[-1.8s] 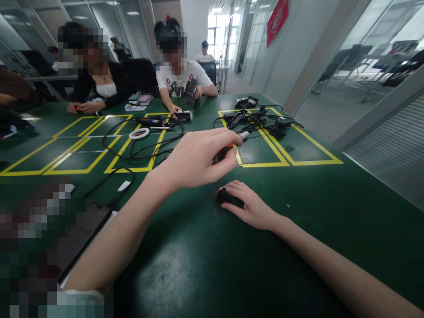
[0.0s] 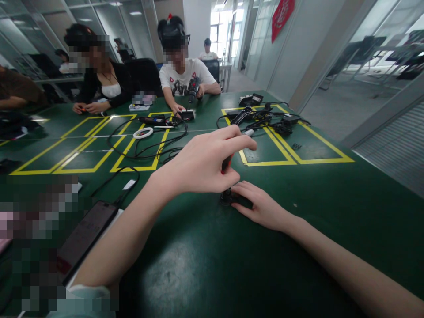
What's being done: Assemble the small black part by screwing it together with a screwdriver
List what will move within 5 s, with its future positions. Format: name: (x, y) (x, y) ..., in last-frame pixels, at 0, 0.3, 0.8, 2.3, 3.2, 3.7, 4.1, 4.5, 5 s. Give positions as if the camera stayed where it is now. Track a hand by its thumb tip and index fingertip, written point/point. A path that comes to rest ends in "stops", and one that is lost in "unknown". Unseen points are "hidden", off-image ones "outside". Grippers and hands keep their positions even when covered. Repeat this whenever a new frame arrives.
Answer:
orange and black screwdriver: (227, 165) (228, 161) (231, 163) (226, 168) (231, 169) (228, 160) (227, 164) (223, 156) (227, 165)
left hand: (228, 166)/(251, 155) (233, 163)/(254, 152) (236, 169)/(248, 162) (234, 169)/(245, 166) (257, 155)/(277, 135) (250, 131)/(245, 163) (268, 155)/(230, 153) (237, 125)/(237, 156) (257, 153)/(229, 150)

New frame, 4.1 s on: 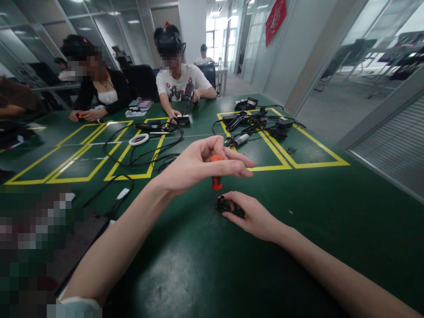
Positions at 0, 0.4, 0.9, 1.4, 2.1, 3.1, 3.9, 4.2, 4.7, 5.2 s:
orange and black screwdriver: (217, 176) (213, 167) (217, 176) (219, 179) (212, 172) (216, 172) (218, 174) (215, 182) (217, 175) (218, 171)
left hand: (255, 168)/(221, 163) (225, 137)/(227, 166) (245, 166)/(220, 160) (240, 153)/(219, 161) (236, 147)/(231, 157) (249, 153)/(227, 162) (232, 143)/(239, 172) (245, 167)/(227, 172) (231, 150)/(228, 169) (231, 140)/(238, 159)

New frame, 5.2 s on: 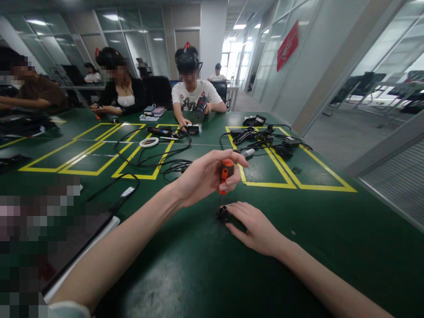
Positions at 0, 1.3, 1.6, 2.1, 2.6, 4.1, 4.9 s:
orange and black screwdriver: (225, 178) (223, 180) (224, 187) (224, 179) (220, 188) (215, 179) (219, 183)
left hand: (240, 151)/(244, 170) (239, 156)/(243, 181) (246, 170)/(239, 181) (237, 157)/(244, 182) (257, 179)/(232, 175) (245, 152)/(226, 171) (252, 188)/(235, 176)

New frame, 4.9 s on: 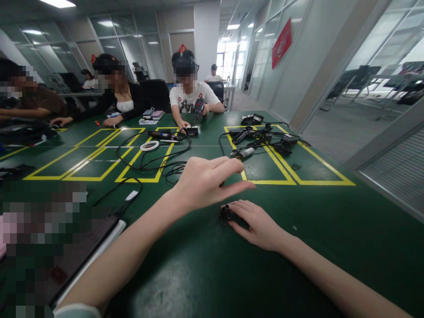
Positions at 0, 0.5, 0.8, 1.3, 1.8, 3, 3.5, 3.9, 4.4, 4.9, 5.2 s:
small black part: (231, 215) (231, 216) (230, 215) (230, 214) (231, 214) (231, 215) (238, 219) (241, 222) (246, 224) (241, 224) (238, 221)
left hand: (253, 187)/(236, 176) (222, 188)/(236, 190) (241, 196)/(219, 188) (221, 179)/(231, 178) (238, 186)/(232, 177) (236, 178)/(250, 179) (240, 179)/(256, 183) (236, 181)/(252, 181) (234, 189)/(247, 188) (235, 184)/(248, 183) (236, 182)/(254, 183)
right hand: (230, 220)/(223, 211) (230, 221)/(222, 212) (230, 221)/(223, 212) (230, 221)/(223, 212) (229, 220)/(221, 211) (234, 222)/(220, 211) (242, 226)/(240, 219) (244, 226)/(241, 223) (234, 225)/(237, 221) stops

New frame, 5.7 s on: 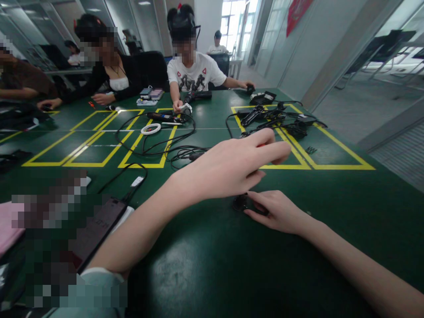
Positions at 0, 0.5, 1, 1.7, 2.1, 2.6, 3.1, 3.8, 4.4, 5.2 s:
orange and black screwdriver: hidden (254, 167) (253, 159) (253, 158) (252, 158) (252, 159) (248, 157) (250, 158) (249, 160) (251, 164)
left hand: (256, 169)/(277, 170) (254, 170)/(282, 164) (257, 167)/(285, 146) (253, 167)/(286, 143) (253, 166)/(284, 143) (257, 167)/(283, 144) (254, 166)/(272, 148) (250, 165)/(279, 145) (254, 165)/(279, 147) (267, 178)/(250, 168)

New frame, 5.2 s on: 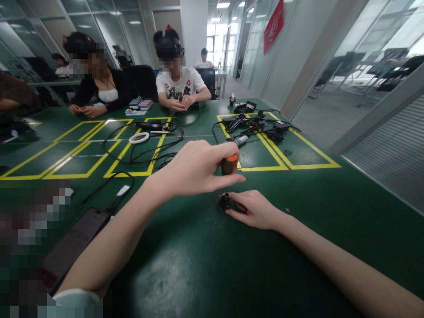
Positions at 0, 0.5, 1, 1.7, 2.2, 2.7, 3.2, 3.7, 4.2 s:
orange and black screwdriver: (228, 167) (226, 165) (226, 165) (226, 167) (224, 166) (218, 168) (220, 171) (220, 174) (235, 164)
left hand: (242, 178)/(228, 170) (235, 170)/(240, 161) (233, 169)/(236, 163) (231, 171)/(238, 166) (232, 171)/(242, 160) (242, 176)/(243, 165) (229, 166)/(246, 169) (230, 168)/(244, 172) (239, 172)/(256, 169)

